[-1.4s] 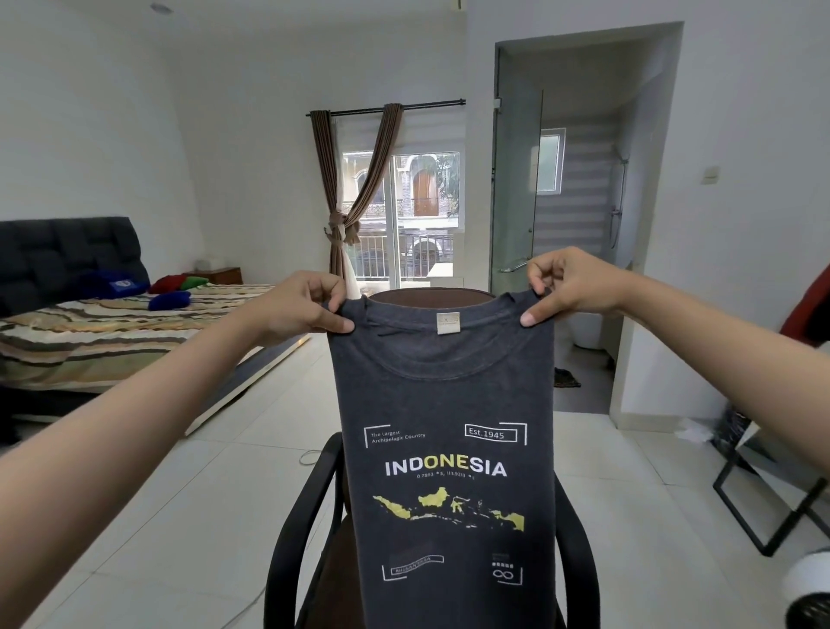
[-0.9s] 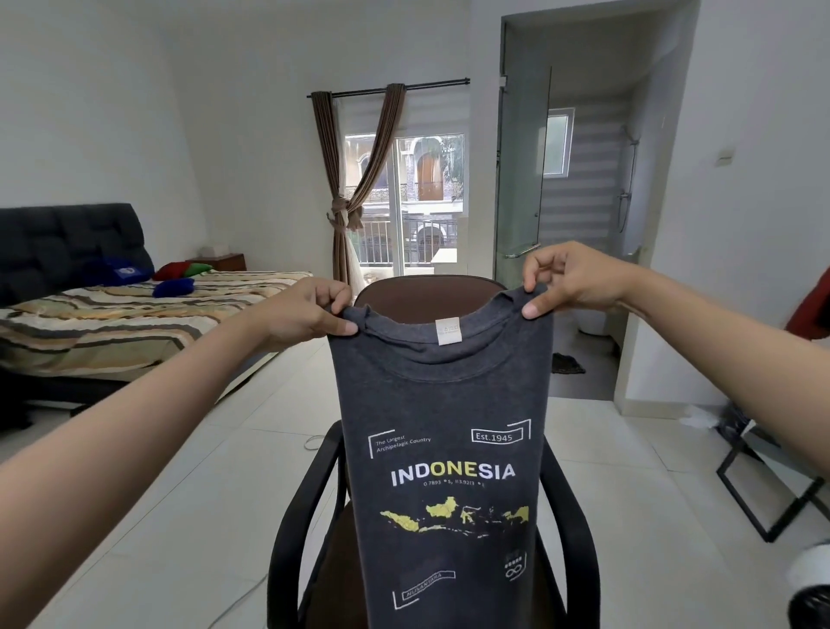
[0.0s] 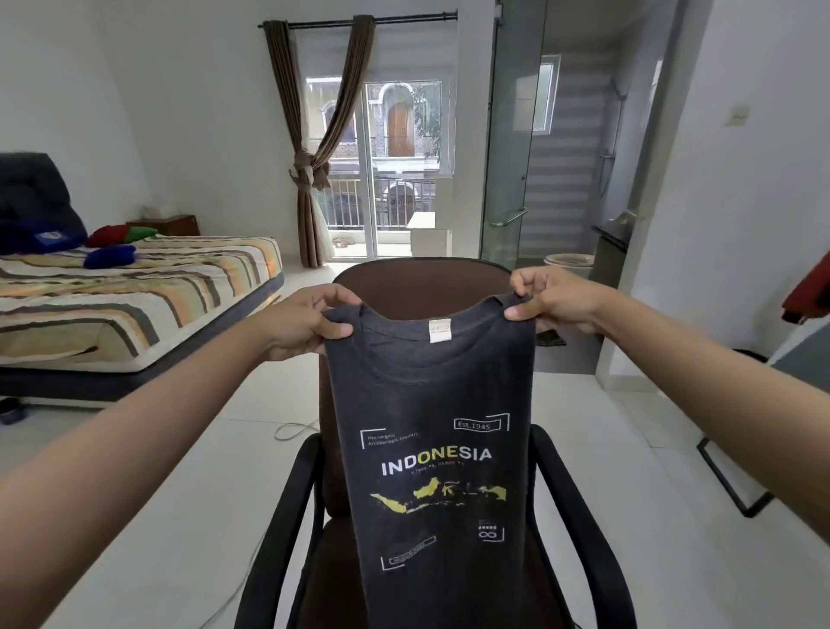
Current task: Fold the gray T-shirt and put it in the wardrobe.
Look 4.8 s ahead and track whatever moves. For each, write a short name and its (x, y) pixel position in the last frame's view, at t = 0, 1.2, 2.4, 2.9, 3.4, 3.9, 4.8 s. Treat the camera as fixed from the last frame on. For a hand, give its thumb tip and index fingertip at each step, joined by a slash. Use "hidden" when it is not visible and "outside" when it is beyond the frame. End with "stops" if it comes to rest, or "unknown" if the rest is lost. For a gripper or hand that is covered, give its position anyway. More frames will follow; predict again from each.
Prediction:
gray Indonesia T-shirt: (433, 460) outside outside outside outside outside outside
left hand: (350, 335)/(361, 311) outside (377, 602)/(382, 590) (380, 591)/(381, 581) outside/(367, 613) outside outside
right hand: (509, 317)/(524, 296) outside (488, 607)/(488, 598) (484, 593)/(491, 586) outside/(490, 610) outside/(485, 624) outside/(439, 599)

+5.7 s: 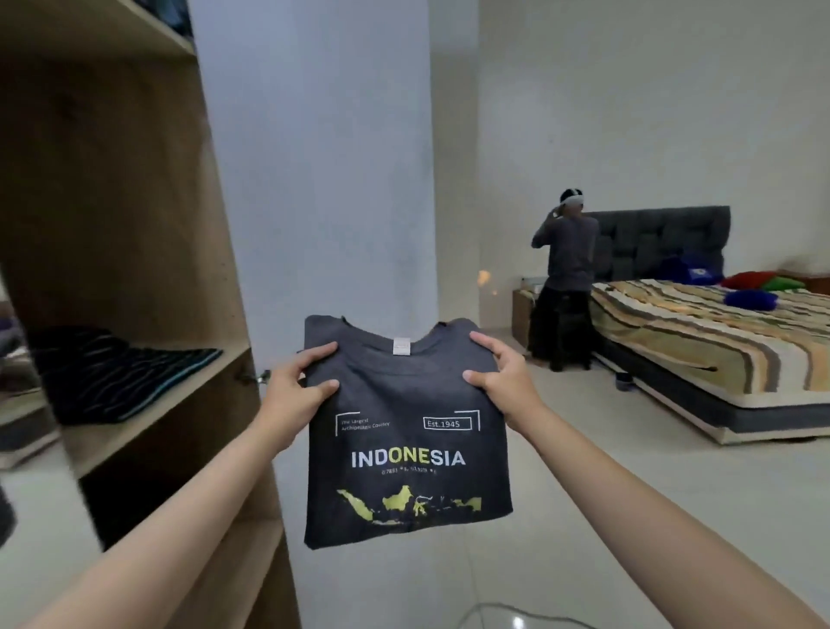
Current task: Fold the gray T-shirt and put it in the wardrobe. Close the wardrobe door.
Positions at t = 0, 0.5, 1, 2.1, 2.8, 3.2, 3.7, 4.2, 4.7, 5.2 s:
gray Indonesia T-shirt: (406, 431) (278, 378) (172, 316) (47, 393) (93, 356) (94, 373) (91, 373) (84, 375) stops
white wardrobe door: (331, 272) (331, 272) (331, 272) (331, 272) (331, 272) (331, 272) (331, 272) (331, 272) (331, 272) (414, 241)
left hand: (339, 384)/(340, 345) (205, 352)/(186, 304) (114, 269)/(70, 212) outside (115, 372)/(98, 351) (114, 404)/(119, 394) (150, 387)/(111, 379) (220, 379)/(181, 365) (387, 326)/(373, 303) (420, 311)/(415, 288)
right hand: (464, 380)/(468, 339) (323, 313)/(319, 279) (240, 241)/(228, 214) (96, 332)/(85, 315) (189, 331)/(182, 321) (204, 348)/(197, 341) (177, 363)/(153, 356) (249, 357)/(234, 349) (398, 284)/(393, 272) (424, 274)/(426, 249)

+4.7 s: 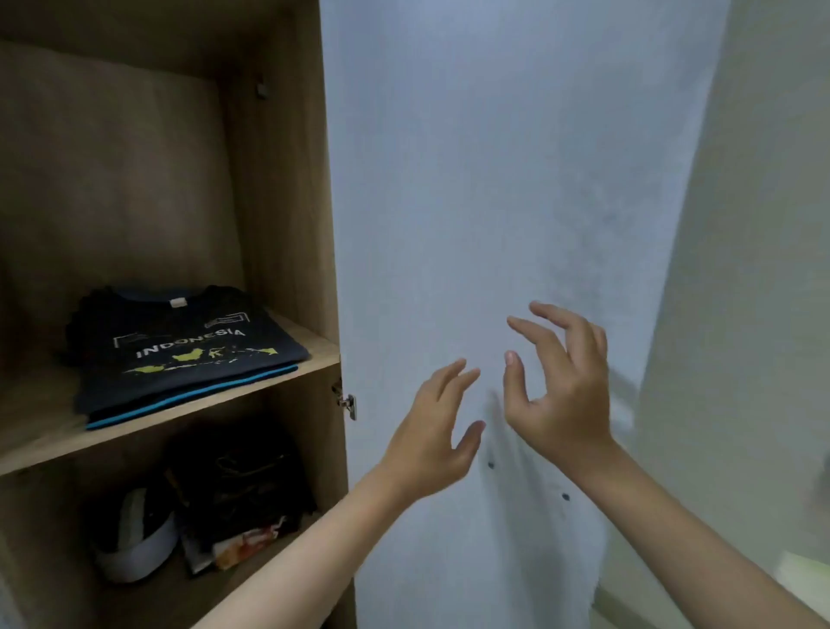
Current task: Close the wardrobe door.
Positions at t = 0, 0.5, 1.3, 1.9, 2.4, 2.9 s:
white wardrobe door: (499, 305) (480, 280) (369, 372) (137, 426) (184, 334) (194, 310)
left hand: (488, 419)/(480, 366) (586, 415)/(593, 361) (442, 591)/(435, 483) outside/(30, 538) outside outside
right hand: (518, 348)/(518, 319) (626, 335)/(655, 280) (424, 468)/(479, 346) (55, 487)/(37, 384) (17, 446)/outside (59, 456)/outside

